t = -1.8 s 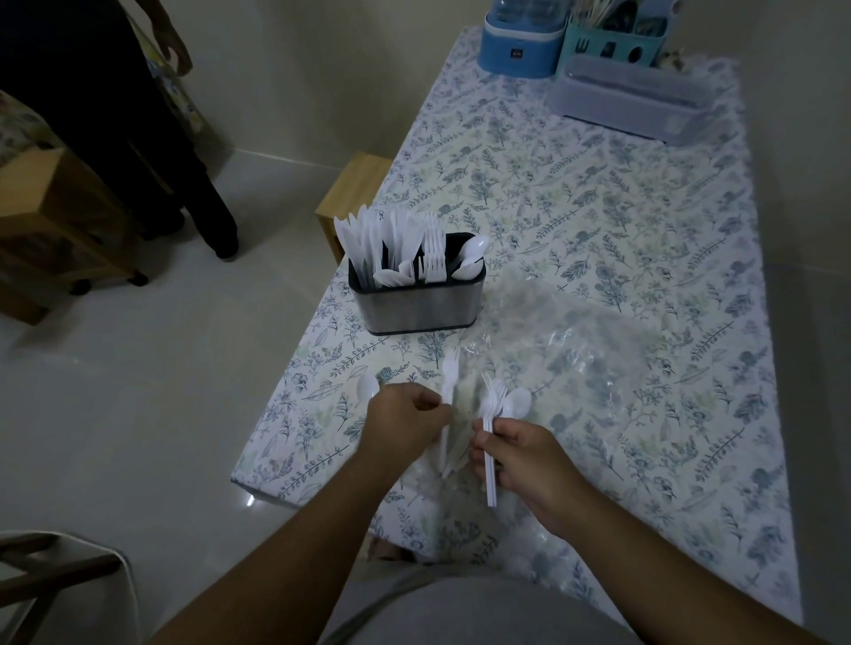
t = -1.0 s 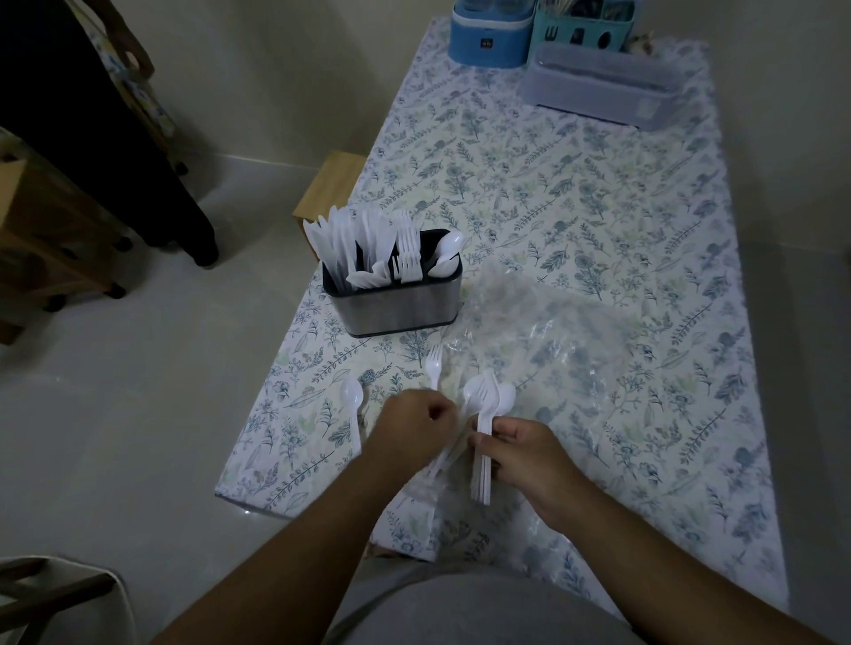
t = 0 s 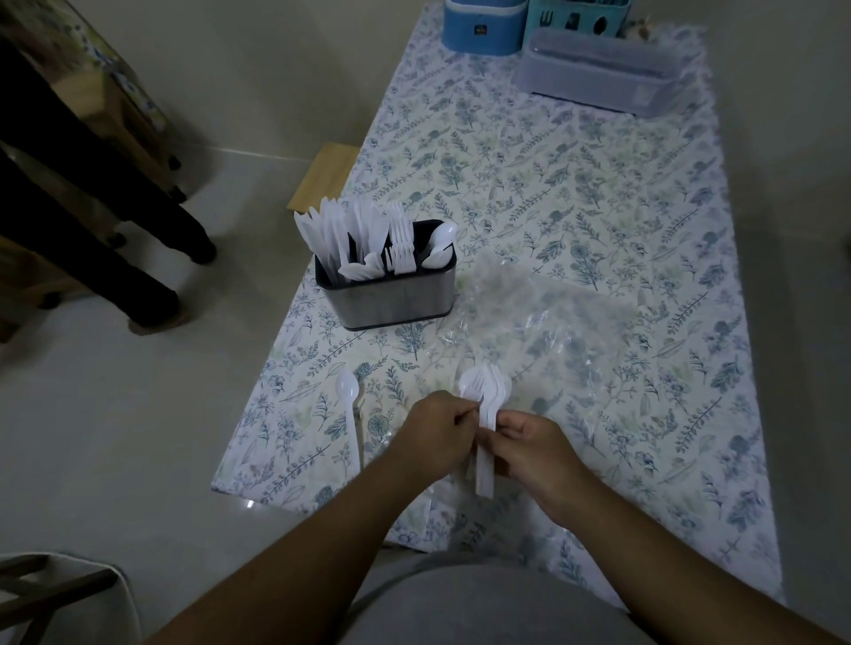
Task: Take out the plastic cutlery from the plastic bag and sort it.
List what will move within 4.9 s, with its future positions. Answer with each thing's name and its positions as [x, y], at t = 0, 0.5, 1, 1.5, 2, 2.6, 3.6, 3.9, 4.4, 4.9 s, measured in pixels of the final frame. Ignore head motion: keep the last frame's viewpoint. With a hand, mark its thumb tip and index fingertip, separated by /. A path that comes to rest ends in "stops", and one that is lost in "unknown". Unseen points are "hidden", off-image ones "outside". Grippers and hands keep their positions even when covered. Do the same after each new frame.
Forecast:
bunch of white plastic forks: [487, 430] [510, 436] [485, 435] [453, 382] [397, 218] [397, 238] [407, 254] stops
white plastic spoon: [351, 420] [351, 420] [351, 420] [351, 420] [351, 420] [351, 420] [486, 428] [535, 457] [530, 460] [528, 450]
left hand: [471, 410]/[471, 430] [452, 421]/[449, 411] [486, 422]/[479, 408] [447, 379]/[448, 365] [386, 223]/[387, 195] [374, 246]/[373, 191] [469, 433]/[464, 435] [454, 417]/[449, 405] [496, 390]/[464, 390] [470, 387]/[456, 386]
right hand: [479, 429]/[470, 424] [497, 438]/[494, 430] [484, 435]/[470, 447] [456, 382]/[439, 377] [398, 220]/[389, 206] [416, 247]/[418, 231] [482, 413]/[469, 422] [529, 434]/[516, 433] [524, 432]/[508, 432] [531, 429]/[513, 421]

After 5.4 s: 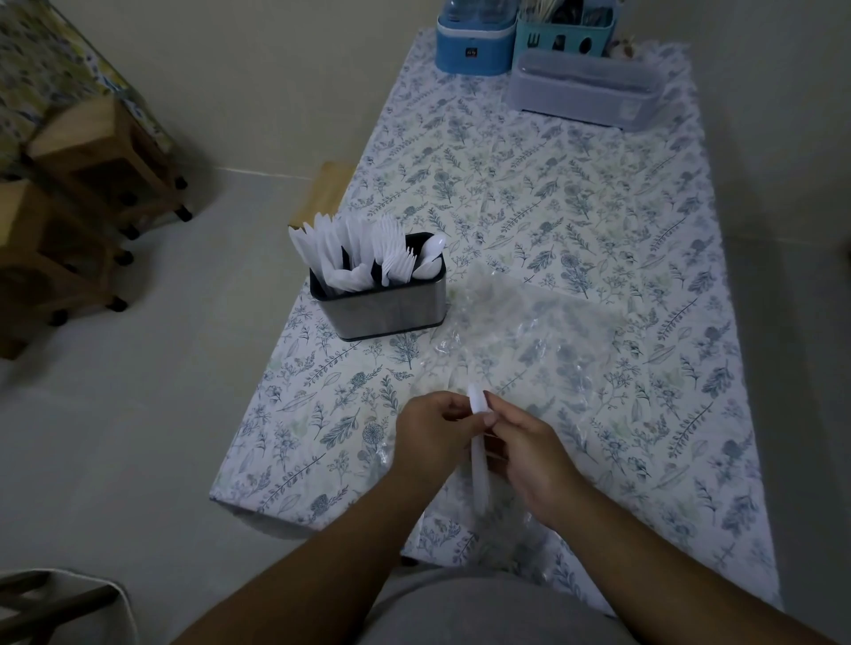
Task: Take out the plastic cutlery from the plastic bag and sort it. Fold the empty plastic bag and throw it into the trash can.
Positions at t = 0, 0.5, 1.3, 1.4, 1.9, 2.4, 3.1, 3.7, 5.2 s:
white plastic spoon: [479, 450] [484, 446] [472, 447] [473, 449] [439, 345] [423, 226] [420, 232] stops
white plastic spoon: [479, 450] [483, 448] [470, 451] [470, 453] [425, 338] [395, 204] hidden hidden hidden
clear plastic bag: [508, 403] [508, 403] [508, 403] [508, 403] [508, 403] [508, 403] [502, 423] [511, 441] [563, 508]
left hand: [496, 416]/[485, 410] [461, 402]/[467, 392] [453, 402]/[455, 392] [450, 398]/[459, 396] [435, 319]/[437, 303] [403, 211]/[406, 189] [459, 484]/[457, 435] [463, 386]/[457, 361] [545, 494]/[548, 456]
right hand: [488, 416]/[478, 390] [484, 420]/[465, 403] [469, 425]/[460, 395] [466, 426]/[462, 391] [451, 319]/[447, 287] [425, 215]/[421, 184] [533, 492]/[514, 449] [568, 410]/[578, 375] [610, 528]/[597, 478]

